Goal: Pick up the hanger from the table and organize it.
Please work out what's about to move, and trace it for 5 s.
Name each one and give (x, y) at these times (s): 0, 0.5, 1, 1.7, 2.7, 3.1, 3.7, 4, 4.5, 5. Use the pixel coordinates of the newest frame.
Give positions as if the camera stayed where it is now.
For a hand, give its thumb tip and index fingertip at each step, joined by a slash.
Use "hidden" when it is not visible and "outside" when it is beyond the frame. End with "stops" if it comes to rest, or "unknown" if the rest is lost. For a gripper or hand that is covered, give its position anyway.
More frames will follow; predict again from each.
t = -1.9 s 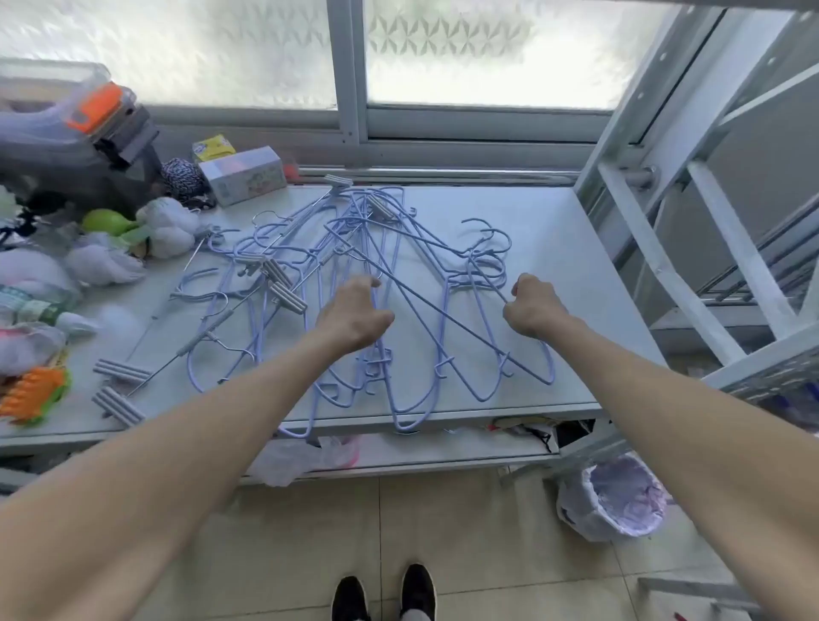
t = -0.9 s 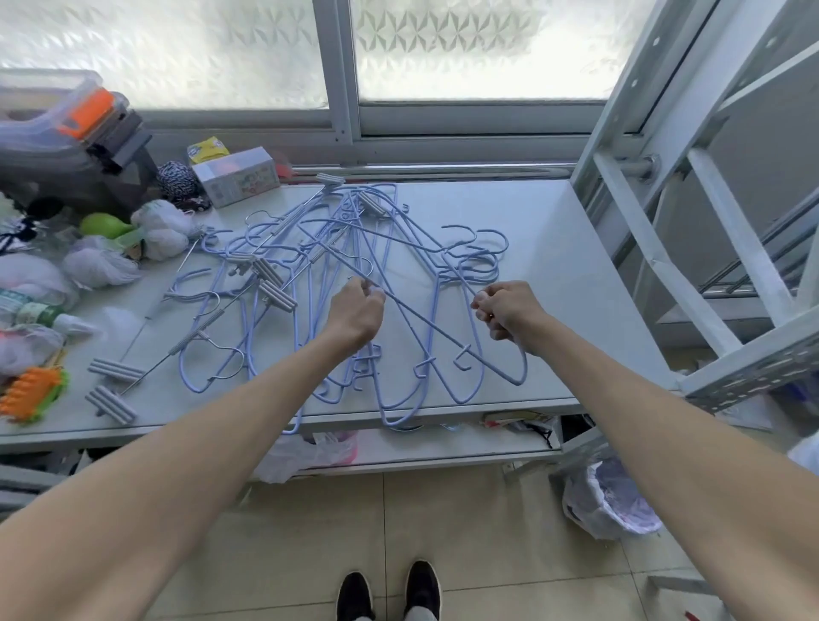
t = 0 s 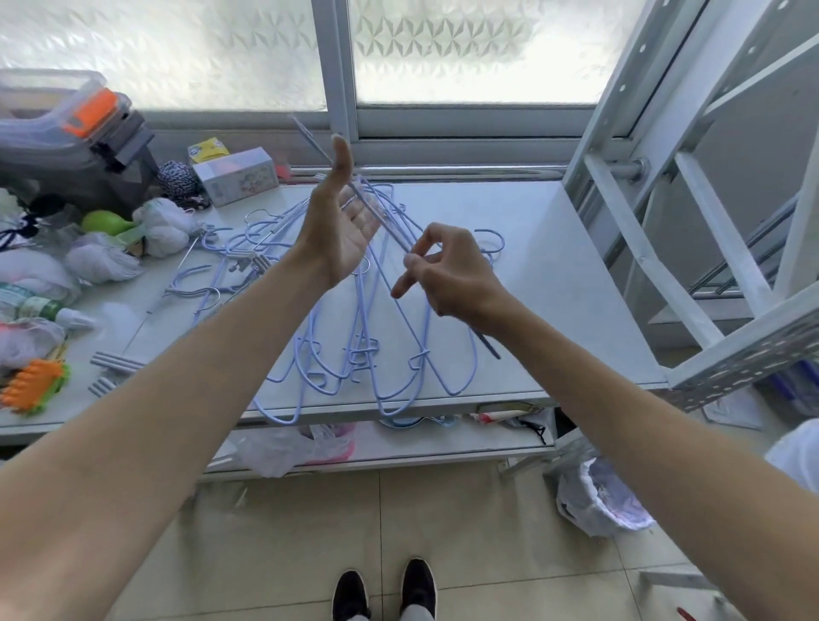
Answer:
blue wire hanger: (394, 234) (372, 304) (355, 305) (384, 297) (417, 301) (416, 313) (432, 314) (436, 318) (428, 320) (409, 303)
blue wire hanger: (427, 289) (427, 289) (424, 291) (469, 252) (427, 244) (440, 294) hidden hidden hidden hidden
left hand: (349, 151)/(363, 184) (294, 258)/(328, 255) (286, 267)/(319, 261) (316, 268)/(344, 256) (301, 270)/(336, 256) (306, 272)/(326, 253) (318, 288)/(312, 287) (321, 291)/(317, 296) (315, 297)/(304, 296) (274, 283)/(257, 286)
right hand: (416, 261)/(419, 262) (457, 276)/(452, 307) (467, 317)/(465, 331) (525, 253)/(505, 272) (483, 291)/(474, 290) (458, 357)/(438, 337) (425, 370)/(431, 375) (433, 367)/(442, 373) (464, 298)/(457, 341) (459, 323)/(457, 334)

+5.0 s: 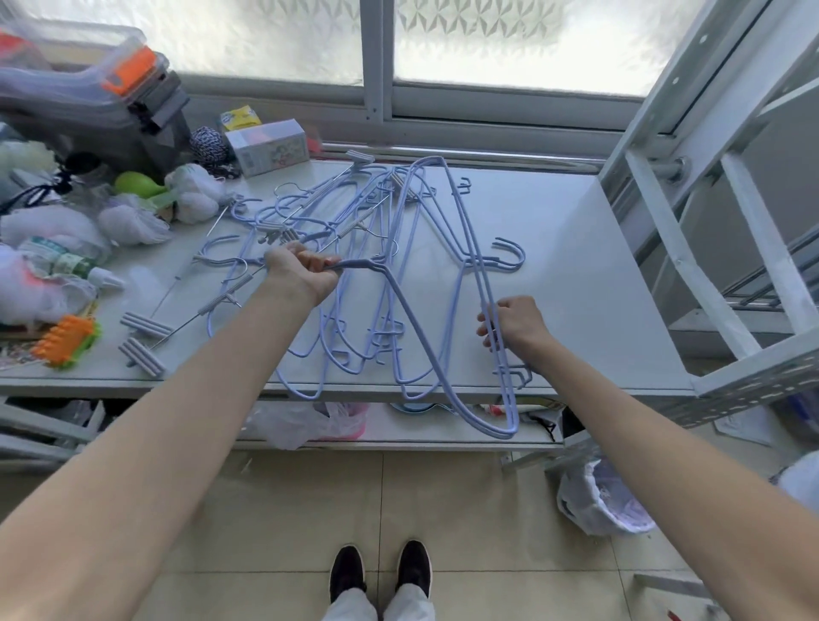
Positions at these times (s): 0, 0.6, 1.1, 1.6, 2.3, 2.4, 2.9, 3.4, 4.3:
blue wire hanger: (439, 288) (383, 288) (383, 285) (405, 289) (434, 303) (436, 303) (429, 299) (437, 301) (430, 303)
blue wire hanger: (442, 282) (436, 273) (434, 257) (474, 235) (490, 214) (484, 211) (453, 284) (447, 294) hidden
left hand: (306, 257)/(290, 259) (248, 259)/(228, 267) (233, 261)/(220, 268) (267, 264)/(249, 267) (308, 269)/(299, 270) (308, 266)/(299, 269) (312, 243)/(311, 255) (310, 250)/(312, 259) (302, 261)/(294, 274)
right hand: (486, 312)/(484, 324) (467, 318)/(471, 321) (483, 291)/(471, 304) (524, 267)/(507, 275) (524, 245)/(516, 268) (521, 245)/(513, 244) (477, 375)/(453, 330) (442, 352)/(446, 352) (499, 283)/(476, 321)

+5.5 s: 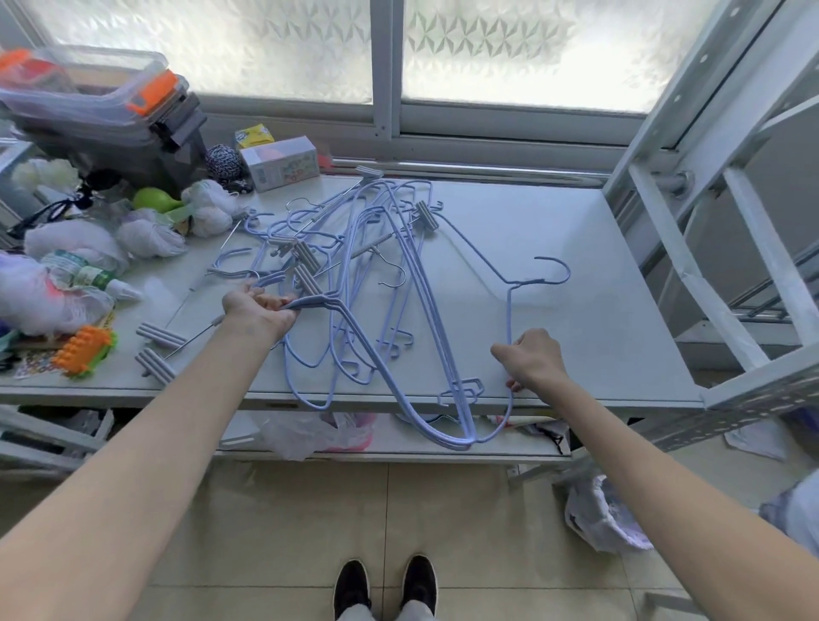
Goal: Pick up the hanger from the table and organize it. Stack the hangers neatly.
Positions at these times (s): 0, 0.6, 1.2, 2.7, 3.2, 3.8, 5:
blue wire hanger: (390, 314) (393, 315) (317, 321) (297, 340) (337, 343) (288, 336) (616, 341)
metal clip hanger: (367, 247) (367, 247) (367, 247) (364, 244) (403, 245) (360, 255) (647, 294)
left hand: (259, 287)/(251, 297) (249, 291)/(240, 302) (162, 297)/(139, 311) (138, 301)/(112, 317) (162, 290)/(143, 312) (106, 314)/(77, 335) (486, 300)/(498, 315)
right hand: (500, 352)/(513, 363) (510, 345)/(520, 339) (389, 295)/(390, 308) (352, 268)/(357, 270) (391, 263)/(386, 270) (356, 292)/(364, 307) (660, 319)/(671, 325)

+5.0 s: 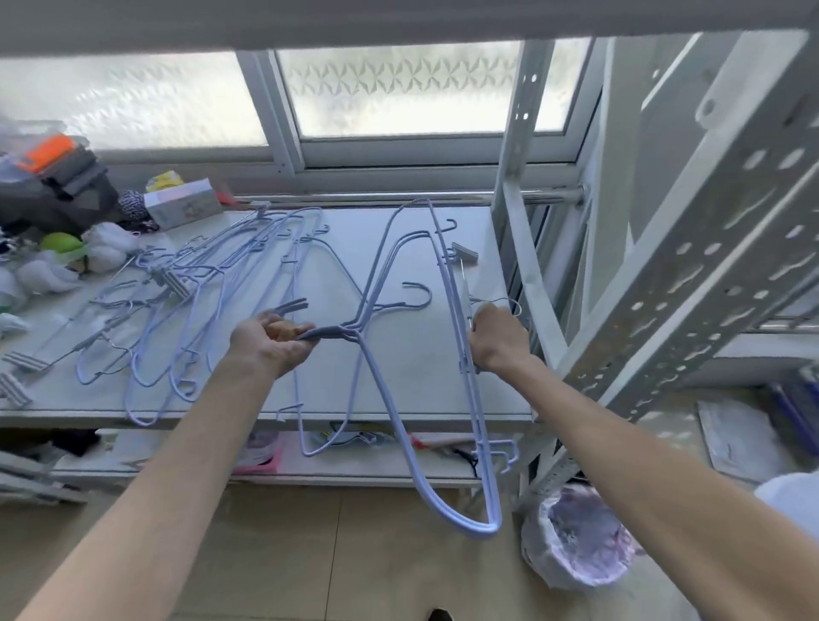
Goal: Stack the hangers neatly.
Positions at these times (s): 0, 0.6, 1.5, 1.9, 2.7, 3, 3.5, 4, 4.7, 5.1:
blue wire hanger: (416, 352) (384, 360) (234, 367) (242, 362) (171, 356) (140, 355) (116, 355) (123, 340) (134, 345) (140, 352)
blue wire hanger: (328, 327) (328, 327) (328, 327) (337, 328) (274, 318) (206, 308) (88, 280) (135, 332) (169, 342) hidden
left hand: (278, 317)/(262, 330) (242, 329)/(226, 341) (119, 328)/(71, 340) (116, 325)/(84, 337) (58, 330)/(21, 334) (46, 320)/(5, 321) (46, 305)/(10, 318) (41, 291)/(26, 303) (59, 311)/(26, 324) (64, 319)/(20, 335)
right hand: (482, 330)/(481, 335) (467, 328)/(473, 334) (354, 345)/(375, 340) (357, 343)/(379, 337) (307, 333)/(287, 337) (214, 298)/(204, 309) (86, 302)/(80, 327) (95, 364)/(99, 362) (112, 370)/(123, 368) (111, 377)/(125, 387)

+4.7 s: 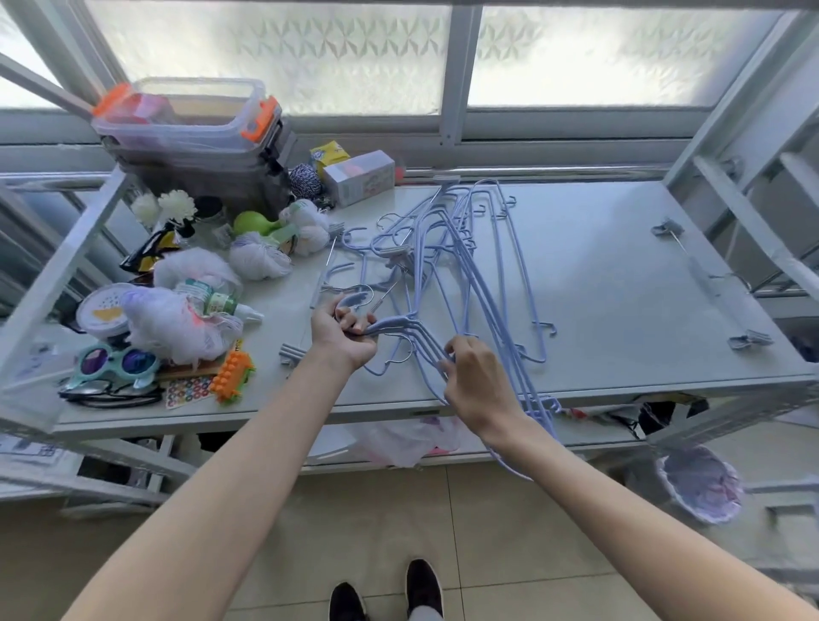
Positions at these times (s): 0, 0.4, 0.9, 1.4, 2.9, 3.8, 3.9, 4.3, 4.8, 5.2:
blue wire hanger: (466, 330) (469, 338) (471, 332) (452, 314) (423, 351) (675, 360) (691, 358) (675, 350) (677, 346) (657, 339)
metal clip hanger: (425, 220) (425, 220) (425, 220) (425, 220) (485, 227) (658, 272) (660, 267) (674, 255) stops
left hand: (347, 299)/(341, 314) (351, 308)/(340, 327) (345, 307)/(337, 324) (299, 282)/(283, 301) (256, 291)/(228, 316) (515, 305)/(548, 335) (534, 307)/(568, 336) (534, 315)/(572, 339) (543, 306)/(577, 329) (519, 310)/(548, 330)
right hand: (444, 358)/(449, 355) (438, 366)/(451, 375) (439, 345)/(471, 374) (522, 236)/(503, 262) (486, 255)/(484, 273) (688, 297)/(696, 306) (695, 289)/(689, 295) (702, 285)/(696, 278) (705, 280)/(701, 275) (677, 266)/(672, 261)

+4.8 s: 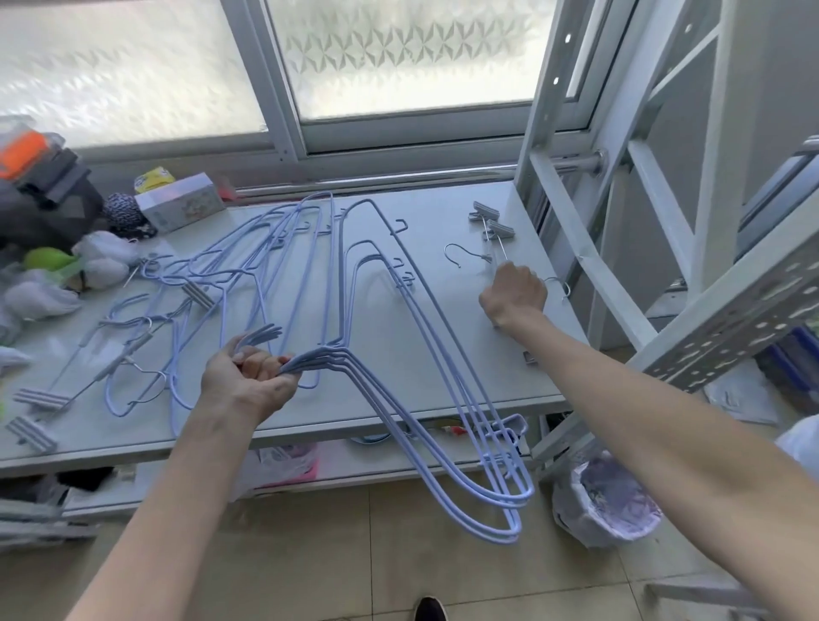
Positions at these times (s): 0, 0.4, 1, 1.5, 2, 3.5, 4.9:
blue wire hanger: (409, 371) (382, 365) (232, 382) (116, 407) (129, 404) (147, 392) (147, 387)
blue wire hanger: hidden hidden (278, 292) (278, 292) (278, 292) (192, 343) (209, 366)
left hand: (250, 338)/(234, 367) (217, 345)/(196, 370) (71, 356)/(9, 387) outside outside (16, 339)/outside (30, 360)/outside
right hand: (499, 290)/(501, 284) (457, 278)/(461, 271) (331, 313)/(330, 319) (304, 346)/(322, 341) (302, 339)/(320, 349) (189, 365)/(186, 385) (209, 425)/(212, 435)

